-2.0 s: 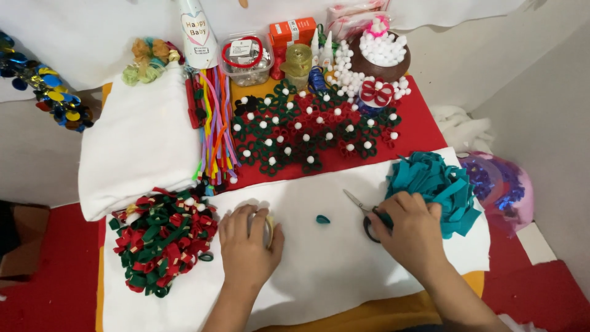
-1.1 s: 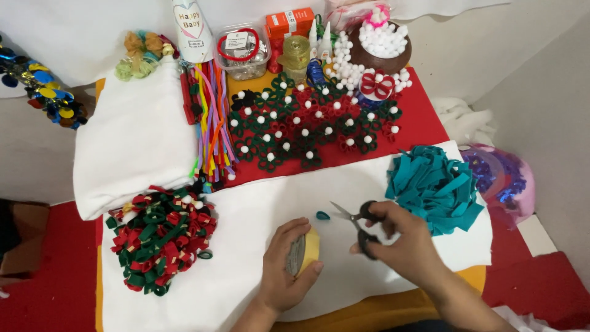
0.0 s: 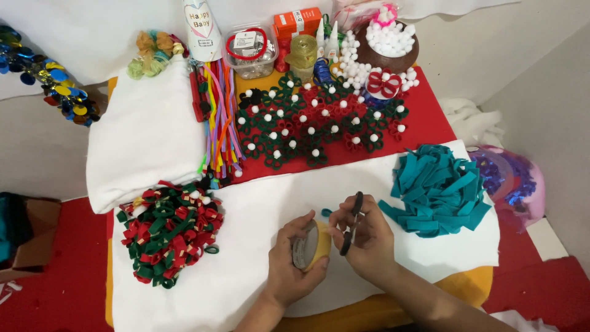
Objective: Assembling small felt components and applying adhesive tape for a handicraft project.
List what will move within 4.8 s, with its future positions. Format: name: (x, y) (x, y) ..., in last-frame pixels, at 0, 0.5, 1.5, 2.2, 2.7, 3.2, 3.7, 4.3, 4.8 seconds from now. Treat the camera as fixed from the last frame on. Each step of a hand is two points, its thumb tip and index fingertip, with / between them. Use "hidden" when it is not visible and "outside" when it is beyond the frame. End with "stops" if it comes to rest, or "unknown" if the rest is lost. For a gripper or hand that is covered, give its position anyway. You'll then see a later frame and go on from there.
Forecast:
yellow tape roll: (312, 245) (316, 243) (317, 235) (313, 235) (300, 235) stops
black-handled scissors: (352, 224) (369, 207) (382, 223) (368, 195) (373, 184) (361, 187) (355, 197) stops
red felt flower with white pom-pom: (383, 84) (383, 84) (383, 84) (383, 84) (383, 84) (383, 84) (383, 84) (382, 82) (416, 66)
left hand: (325, 258)/(307, 235) (327, 259)/(312, 254) (323, 252)/(309, 265) (317, 253)/(303, 265) (301, 254)/(293, 264) stops
right hand: (330, 230)/(342, 209) (340, 222)/(357, 196) (346, 227)/(367, 205) (339, 208)/(361, 182) (365, 209)/(395, 184) (367, 201)/(371, 200) (400, 70)/(391, 65) (392, 81)/(391, 68) (419, 65)/(424, 72)

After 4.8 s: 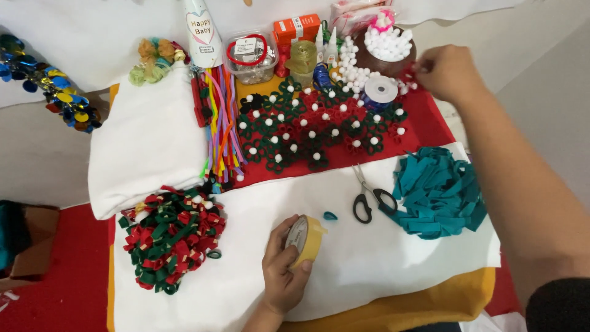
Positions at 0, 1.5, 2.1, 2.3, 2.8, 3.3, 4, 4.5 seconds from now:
yellow tape roll: (305, 241) (305, 242) (289, 245) (282, 245) (278, 243) (298, 250) (312, 261) (313, 253)
black-handled scissors: (369, 195) (369, 195) (369, 195) (369, 195) (369, 195) (361, 195) (377, 218) (359, 256)
white spool of blue ribbon: (380, 93) (384, 80) (325, 166) (300, 195) (295, 194) stops
red felt flower with white pom-pom: (416, 71) (422, 120) stops
left hand: (306, 258)/(300, 267) (305, 261)/(301, 269) (288, 269)/(290, 259) (282, 267)/(285, 259) (283, 264)/(284, 248) (309, 265)/(274, 234) (313, 273)/(295, 234) (298, 260)/(318, 254)
right hand: (418, 70)/(424, 77) (386, 83)/(408, 51) (337, 184)/(315, 144) (311, 216)/(288, 181) (333, 184)/(331, 168) (356, 212)/(381, 205) (373, 254)/(376, 206) (355, 285)/(380, 266)

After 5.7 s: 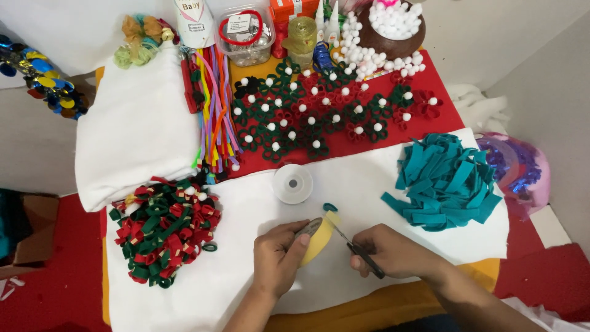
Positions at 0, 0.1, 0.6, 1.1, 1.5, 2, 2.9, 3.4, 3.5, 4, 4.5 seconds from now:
yellow tape roll: (316, 238) (316, 238) (316, 237) (314, 241) (312, 245) (256, 229) (240, 221) stops
black-handled scissors: (355, 248) (355, 248) (356, 245) (356, 248) (359, 249) (362, 246) (356, 265) (355, 273) (353, 272) (350, 260) (335, 258)
small piece of yellow tape: hidden hidden hidden (331, 222) (334, 218) (337, 216) (326, 250) (326, 256) (324, 252) (309, 227) (310, 230)
left hand: (306, 235)/(296, 260) (305, 234)/(295, 260) (304, 232)/(293, 260) (305, 242)/(293, 263) (302, 245)/(293, 263) (280, 237)/(253, 256) (323, 252)/(322, 242) (321, 250)/(321, 255) (319, 245)/(317, 253) (306, 233)/(301, 231) (311, 236)/(308, 232)
right hand: (343, 259)/(357, 269) (344, 258)/(357, 269) (344, 260)/(358, 266) (348, 267)/(360, 267) (352, 260)/(361, 267) (359, 260)/(363, 265) (350, 299)/(375, 272) (354, 311)/(375, 278) (354, 311)/(375, 278) (344, 289)/(338, 266) (333, 279)/(332, 276)

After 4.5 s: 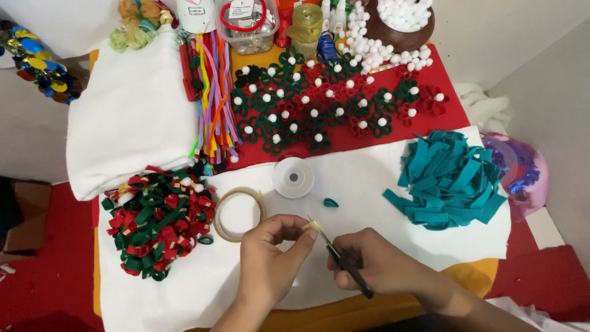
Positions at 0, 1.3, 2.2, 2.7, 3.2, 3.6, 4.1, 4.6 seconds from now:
black-handled scissors: (339, 257) (338, 252) (339, 251) (338, 249) (335, 260) (336, 262) (365, 236) (344, 202)
small piece of yellow tape: (312, 226) (316, 224) (315, 221) (309, 219) (288, 186) (305, 193) (285, 184) (291, 186)
thin sliver of yellow tape: hidden hidden hidden hidden (314, 235) (317, 240) (314, 231) (311, 223)
left hand: (312, 232)/(309, 228) (313, 224)/(313, 227) (314, 223)/(313, 221) (306, 223)/(306, 218) (305, 221)/(286, 188) (307, 236)/(304, 194) (298, 219)/(283, 185) (303, 218)/(292, 184)
right hand: (335, 278)/(332, 274) (332, 271)/(332, 272) (336, 265)/(332, 267) (327, 270)/(328, 257) (326, 291)/(321, 264) (327, 297)/(326, 266) (333, 263)/(340, 238) (314, 223)/(330, 201)

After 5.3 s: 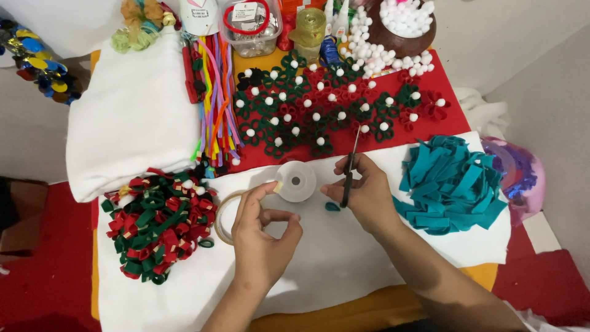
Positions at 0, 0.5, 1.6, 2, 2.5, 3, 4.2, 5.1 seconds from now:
black-handled scissors: (349, 173) (340, 169) (336, 250) (335, 252) (333, 250) (332, 248) (330, 247) (339, 240)
small piece of yellow tape: (277, 186) (282, 191) (297, 209) (305, 218) (306, 216) (304, 214) (274, 185) (264, 177)
left hand: (291, 219)/(277, 186) (294, 222)/(282, 190) (295, 213)/(295, 206) (304, 222)/(294, 198) (305, 223)/(294, 200) (302, 221)/(294, 200) (295, 224)/(270, 181) (290, 215)/(255, 166)
right hand: (322, 189)/(339, 170) (313, 186)/(332, 167) (320, 265)/(329, 260) (325, 264)/(331, 270) (322, 261)/(335, 269) (320, 263)/(336, 268) (320, 278)/(346, 251) (329, 269)/(357, 243)

